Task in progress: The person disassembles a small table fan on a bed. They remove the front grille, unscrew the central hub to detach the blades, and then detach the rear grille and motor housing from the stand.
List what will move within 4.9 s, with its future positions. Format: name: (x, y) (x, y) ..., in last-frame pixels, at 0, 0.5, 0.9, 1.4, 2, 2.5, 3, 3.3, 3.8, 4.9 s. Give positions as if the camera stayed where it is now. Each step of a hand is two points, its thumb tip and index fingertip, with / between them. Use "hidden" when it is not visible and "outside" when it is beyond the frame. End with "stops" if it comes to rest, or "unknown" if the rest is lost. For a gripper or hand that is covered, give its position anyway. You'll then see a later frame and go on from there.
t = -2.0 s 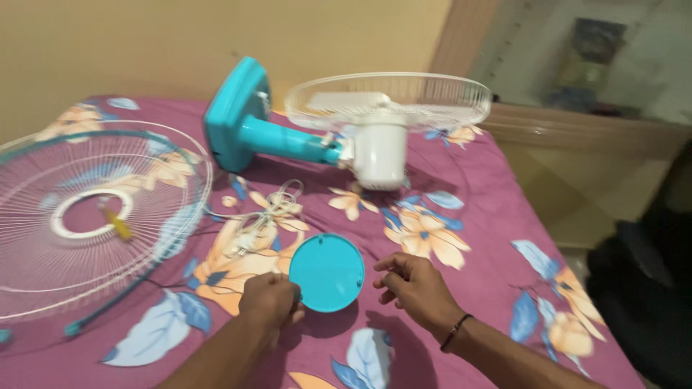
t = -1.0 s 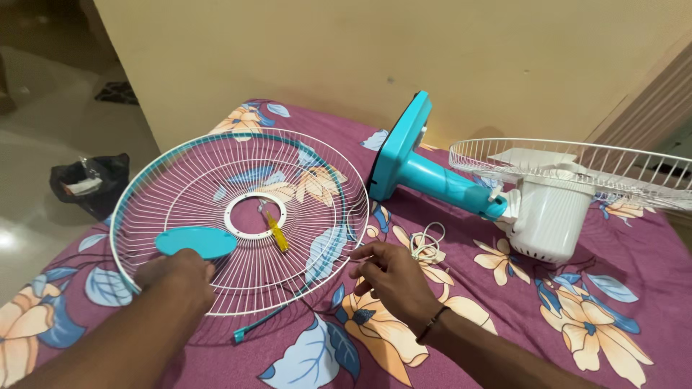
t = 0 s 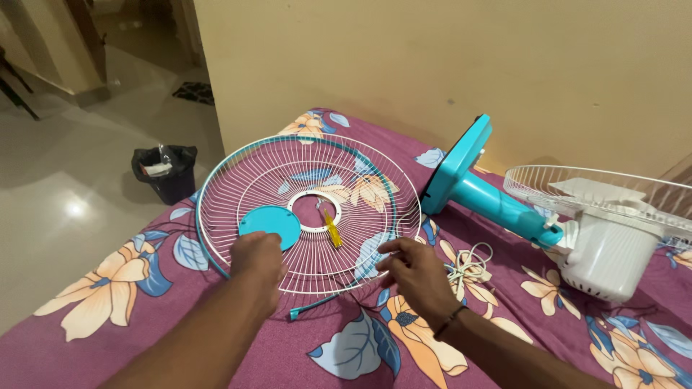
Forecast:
teal and white table fan: (571, 227) (571, 227) (571, 227) (571, 227) (571, 227) (571, 227) (572, 232) (580, 249) (577, 270) (559, 270)
translucent three-blade propeller: (622, 203) (622, 203) (622, 203) (622, 203) (622, 203) (622, 203) (637, 212) (652, 232) (653, 256) (643, 257)
white hub nut: (641, 196) (641, 196) (641, 196) (641, 196) (641, 196) (641, 196) (656, 203) (675, 221) (677, 248) (661, 246)
left hand: (279, 240)/(278, 234) (390, 243)/(384, 228) (516, 287)/(509, 272) (599, 316)/(584, 297) (559, 279)/(525, 252) (558, 263)/(544, 250) (562, 258)/(552, 247) (572, 234)/(550, 241) (561, 312)/(553, 311) (432, 222)/(410, 192)
right hand: (389, 261)/(380, 250) (528, 314)/(521, 297) outside outside outside outside outside outside outside outside

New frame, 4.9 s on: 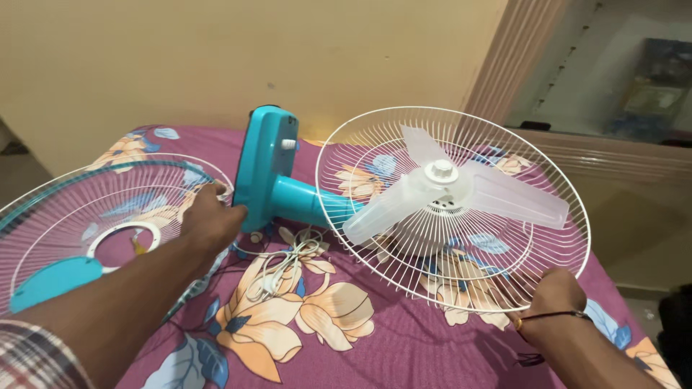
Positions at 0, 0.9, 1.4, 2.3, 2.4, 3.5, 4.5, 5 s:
teal and white table fan: (391, 216) (395, 220) (399, 243) (396, 302) (400, 307) (387, 309) (428, 352) (437, 354)
translucent three-blade propeller: (439, 184) (437, 181) (441, 195) (447, 246) (452, 248) (447, 281) (473, 297) (478, 297)
white hub nut: (441, 170) (438, 167) (442, 180) (447, 228) (451, 232) (450, 285) (494, 308) (504, 316)
left hand: (242, 213)/(219, 189) (266, 196)/(238, 198) (258, 235)/(228, 235) (220, 330)/(169, 329) (220, 342)/(161, 335) (454, 321)/(400, 257) (457, 315)/(410, 242) (456, 315)/(411, 241)
right hand: (542, 279)/(529, 271) (501, 287)/(487, 285) (527, 306)/(518, 303) (561, 376)/(555, 360) (559, 380)/(551, 374) outside (493, 315)/(478, 278) (508, 309)/(516, 291)

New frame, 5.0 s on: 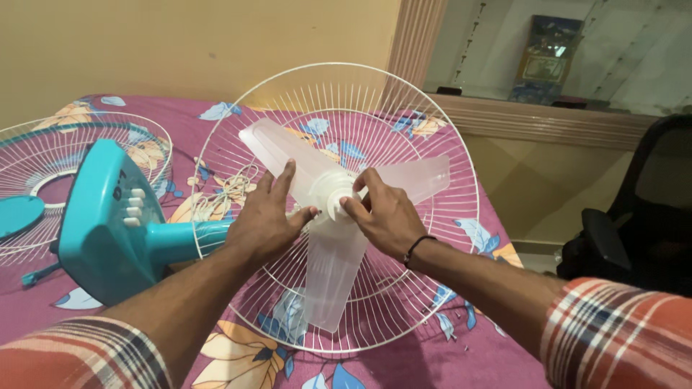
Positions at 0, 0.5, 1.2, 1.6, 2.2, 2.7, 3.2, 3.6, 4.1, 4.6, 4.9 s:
teal and white table fan: (287, 225) (283, 227) (285, 223) (284, 225) (281, 220) (283, 221) (285, 222) (285, 221) (286, 222) (283, 214) (279, 213)
white hub nut: (344, 203) (339, 203) (342, 194) (341, 198) (337, 195) (343, 198) (342, 200) (345, 194) (345, 196) (344, 184) (340, 181)
left hand: (318, 210)/(288, 157) (319, 207)/(288, 154) (323, 212)/(287, 163) (319, 216)/(287, 166) (317, 215)/(280, 166) (319, 214)/(283, 163) (348, 212)/(305, 202) (358, 186)/(345, 223) (367, 197)/(335, 205) (368, 187)/(328, 208) (360, 181)/(320, 204)
right hand: (344, 197)/(359, 189) (327, 198)/(360, 195) (336, 201)/(348, 195) (330, 198)/(359, 188) (328, 201)/(347, 193) (336, 213)/(355, 192) (390, 176)/(397, 145) (389, 187)/(403, 190) (383, 227)/(397, 237) (366, 235)/(374, 251) (360, 229)/(370, 244)

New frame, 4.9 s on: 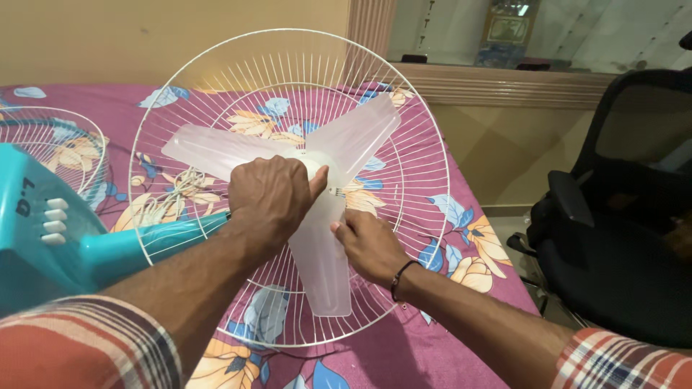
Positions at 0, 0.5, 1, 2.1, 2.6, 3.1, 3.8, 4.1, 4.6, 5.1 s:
teal and white table fan: (240, 214) (246, 212) (253, 203) (254, 200) (249, 197) (255, 199) (248, 204) stops
translucent three-blade propeller: (308, 179) (307, 168) (306, 154) stops
white hub nut: (307, 172) (304, 156) (301, 139) (298, 136) (296, 134) (298, 135) (296, 139) (298, 137) stops
left hand: (329, 170)/(287, 199) (326, 155)/(284, 174) (316, 144)/(267, 156) (314, 129)/(277, 158) (312, 124)/(279, 144) (310, 138)/(279, 140) (273, 131)/(257, 121) (293, 122)/(278, 147) (301, 120)/(278, 126) (303, 133)/(296, 124)
right hand: (334, 223)/(347, 238) (325, 209)/(337, 222) (332, 183)/(344, 196) (352, 137)/(362, 148) (348, 137)/(361, 150) stops

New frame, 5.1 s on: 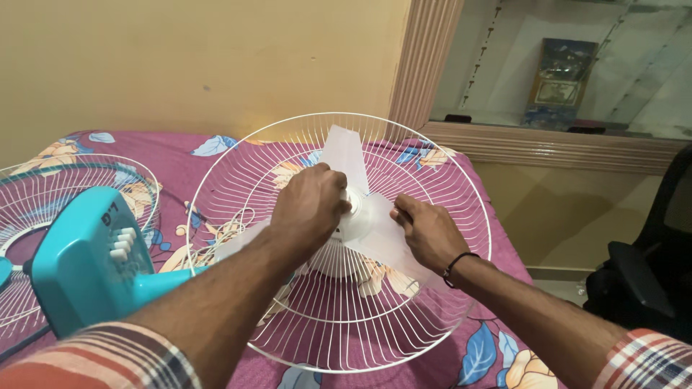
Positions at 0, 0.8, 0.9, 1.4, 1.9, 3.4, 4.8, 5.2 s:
left hand: (348, 202)/(341, 192) (329, 173)/(325, 200) (347, 184)/(316, 195) (344, 202)/(346, 188) (305, 173)/(305, 175) (344, 183)/(325, 200) (337, 177)/(326, 211) (352, 193)/(329, 203)

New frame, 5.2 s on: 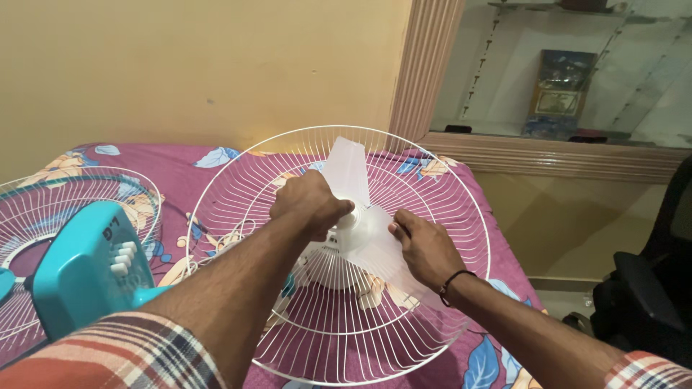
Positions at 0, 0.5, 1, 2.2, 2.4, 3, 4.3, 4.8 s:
left hand: (350, 205)/(327, 214) (334, 217)/(349, 196) (312, 187)/(306, 202) (303, 194)/(298, 193) (329, 194)/(318, 207) (340, 204)/(356, 189) (342, 204)/(342, 194) (324, 198)/(328, 171)

